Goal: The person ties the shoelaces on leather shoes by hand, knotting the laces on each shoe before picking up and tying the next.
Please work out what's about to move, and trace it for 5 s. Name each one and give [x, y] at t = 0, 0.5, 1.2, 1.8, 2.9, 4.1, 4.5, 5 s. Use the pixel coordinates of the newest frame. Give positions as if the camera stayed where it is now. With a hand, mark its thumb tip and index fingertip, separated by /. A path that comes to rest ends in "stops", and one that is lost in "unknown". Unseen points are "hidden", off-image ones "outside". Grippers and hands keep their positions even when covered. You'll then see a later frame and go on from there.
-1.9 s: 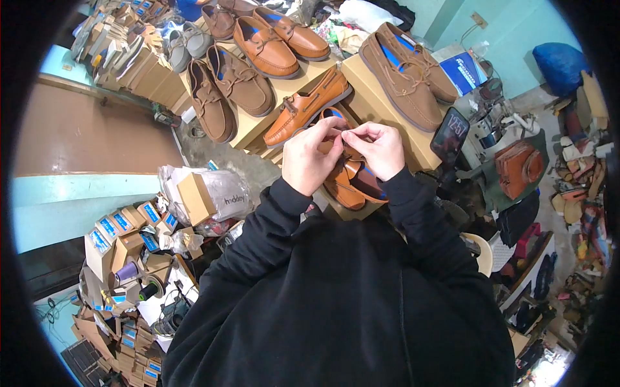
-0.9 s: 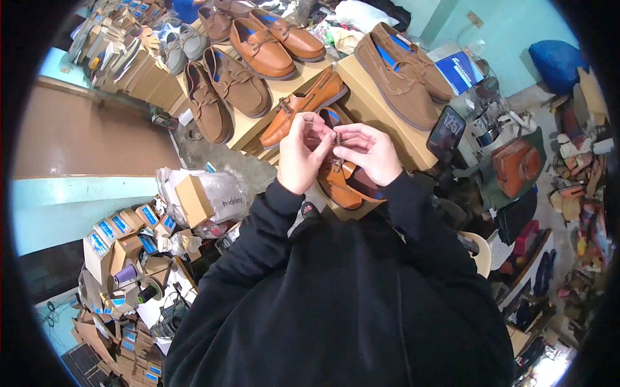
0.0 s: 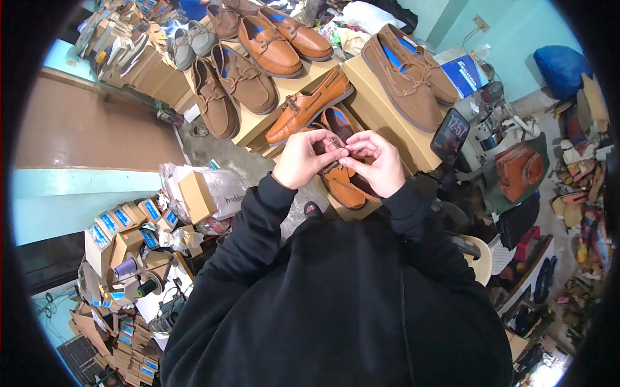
tan leather boat shoe with dark laces: [344, 169] [341, 170] [343, 166] [340, 165] [331, 166] [319, 158] [321, 160] [335, 165]
left hand: [343, 157]/[338, 146] [341, 159]/[345, 153] [338, 154]/[340, 143] [317, 169]/[315, 156] [320, 174]/[316, 159] [320, 173]/[318, 166] [319, 174]/[315, 166] [280, 155]/[274, 152]
right hand: [343, 160]/[348, 143] [345, 160]/[353, 146] [343, 158]/[348, 140] [365, 161]/[367, 147] [349, 171]/[349, 153] [329, 171]/[325, 163] [329, 172]/[324, 161] [360, 168]/[359, 143]

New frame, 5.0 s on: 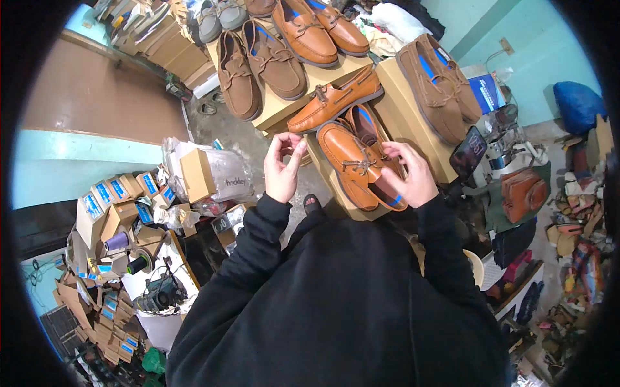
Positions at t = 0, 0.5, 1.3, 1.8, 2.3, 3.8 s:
tan leather boat shoe with dark laces: [360, 164] [357, 165] [350, 163] [269, 174] [259, 173] [324, 158]
tan leather boat shoe with dark laces: [335, 100] [335, 100] [335, 100] [329, 104] [338, 104] [365, 135]
left hand: [305, 145]/[299, 141] [341, 172]/[339, 159] [326, 175]/[302, 143] [273, 185]/[255, 159] [264, 190]/[241, 157] [334, 174]/[308, 144]
right hand: [386, 170]/[388, 146] [381, 181]/[382, 155] [378, 173]/[375, 162] [327, 109]/[337, 88] [336, 118]/[347, 99] [367, 187]/[366, 153]

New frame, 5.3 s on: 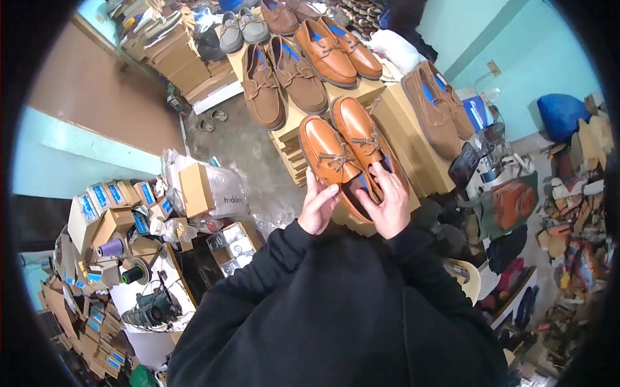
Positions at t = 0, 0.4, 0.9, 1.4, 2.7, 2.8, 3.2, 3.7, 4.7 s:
tan leather boat shoe with dark laces: [335, 166] [336, 185] [369, 232] [403, 258] [401, 266] [401, 266] [401, 268] [401, 271] [394, 276]
tan leather boat shoe with dark laces: [366, 143] [366, 159] [391, 202] [422, 229] [415, 236] [415, 236] [416, 238] [416, 243] [408, 251]
left hand: [335, 186]/[320, 155] [314, 192]/[287, 157] [352, 229]/[357, 219] [384, 256]/[389, 248] [382, 268]/[384, 263] [380, 269]/[384, 262] [382, 272]/[387, 265] [380, 273]/[383, 268] [364, 281]/[378, 272]
right hand: [363, 191]/[374, 162] [374, 205]/[380, 179] [402, 242]/[405, 220] [429, 263]/[433, 245] [426, 267]/[429, 248] [427, 266]/[429, 247] [428, 269]/[430, 249] [428, 270]/[429, 254] [422, 275]/[421, 261]

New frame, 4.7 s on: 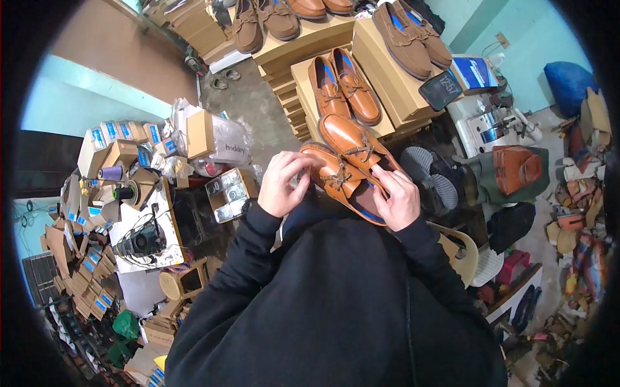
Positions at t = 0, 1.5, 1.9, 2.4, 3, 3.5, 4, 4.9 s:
tan leather boat shoe with dark laces: [343, 181] [348, 181] [347, 183] [340, 185] [286, 169] [221, 136] [306, 140] [396, 133]
tan leather boat shoe with dark laces: [358, 151] [367, 154] [362, 153] [357, 151] [306, 130] [235, 106] [345, 123] [418, 111]
tan leather boat shoe with light laces: [327, 92] [327, 92] [327, 92] [327, 92] [327, 92] [327, 92] [327, 92] [331, 108]
left hand: [303, 176]/[316, 164] [333, 186]/[327, 178] [327, 183]/[324, 171] [285, 158]/[287, 142] [262, 148]/[295, 141] [197, 122]/[228, 115] [267, 99]/[276, 87] [328, 89]/[340, 88]
right hand: [380, 189]/[375, 166] [383, 191]/[380, 168] [381, 191]/[377, 168] [379, 193]/[376, 173] [323, 178]/[323, 157] [238, 138]/[243, 129] [320, 156]/[326, 144] [429, 140]/[426, 127]

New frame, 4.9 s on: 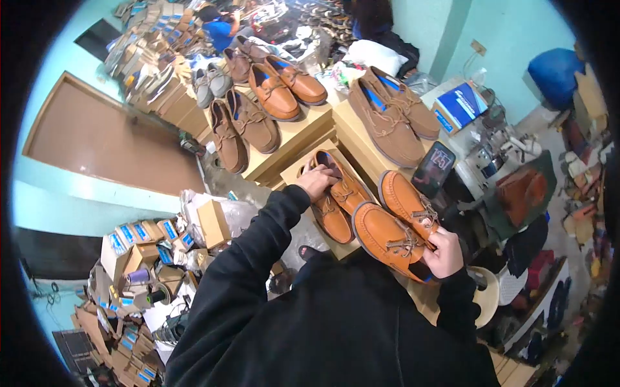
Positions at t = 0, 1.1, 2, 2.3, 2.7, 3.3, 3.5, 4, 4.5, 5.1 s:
tan leather boat shoe with dark laces: [392, 243] [333, 210] [229, 115] stops
tan leather boat shoe with dark laces: [412, 209] [377, 186] [258, 104] stops
tan leather boat shoe with light laces: [329, 210] [275, 236] [238, 229] [250, 228] [265, 232] [326, 232] [331, 218] [324, 207] [319, 205] [329, 218]
tan leather boat shoe with light laces: [345, 187] [287, 210] [239, 207] [252, 205] [269, 208] [343, 203] [351, 195] [348, 190] [348, 190] [349, 196]
left hand: [322, 190]/[334, 185] [266, 222]/[272, 214] [227, 226]/[228, 219] [238, 221]/[238, 214] [252, 222]/[255, 216] [317, 212]/[317, 205] [327, 199]/[332, 195] [311, 194]/[313, 186] [304, 210]/[313, 200] [326, 198]/[326, 193]
right hand: [424, 246]/[420, 233] [346, 231]/[350, 213] [238, 98]/[235, 100] [247, 82]/[239, 78] [314, 199]/[314, 193] [399, 233]/[397, 228] [401, 241]/[401, 237] [379, 237]/[380, 232] [344, 223]/[351, 215] [370, 223]/[374, 204]

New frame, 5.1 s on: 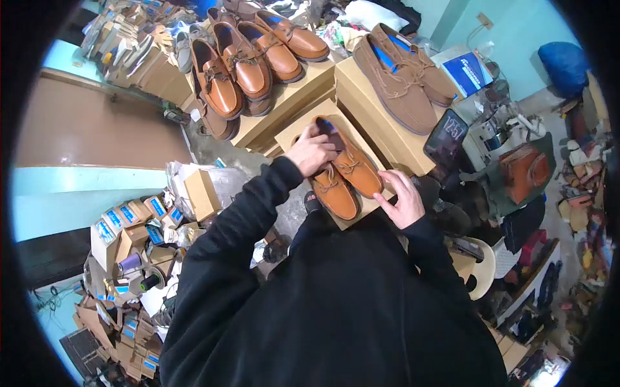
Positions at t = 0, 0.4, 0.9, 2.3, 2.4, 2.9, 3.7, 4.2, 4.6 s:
tan leather boat shoe with light laces: [331, 187] [328, 181] [333, 164] [354, 146] stops
tan leather boat shoe with light laces: [352, 162] [313, 153] [300, 157] [325, 163] [327, 164] [323, 167] [327, 169] [326, 164] [323, 163]
left hand: [327, 165]/[327, 158] [310, 184]/[306, 189] [321, 176]/[321, 180] [323, 176]/[322, 177] [322, 175]/[322, 175] [308, 163]/[309, 164] [247, 212]/[247, 209] [309, 168]/[301, 125] [311, 180]/[306, 126]
right hand: [378, 193]/[383, 172] [373, 192]/[388, 153] [352, 188]/[353, 157] [336, 167]/[334, 147] [336, 170]/[335, 152] [346, 160]/[345, 143] [420, 198]/[424, 184] [322, 196]/[334, 173] [313, 187]/[317, 178]

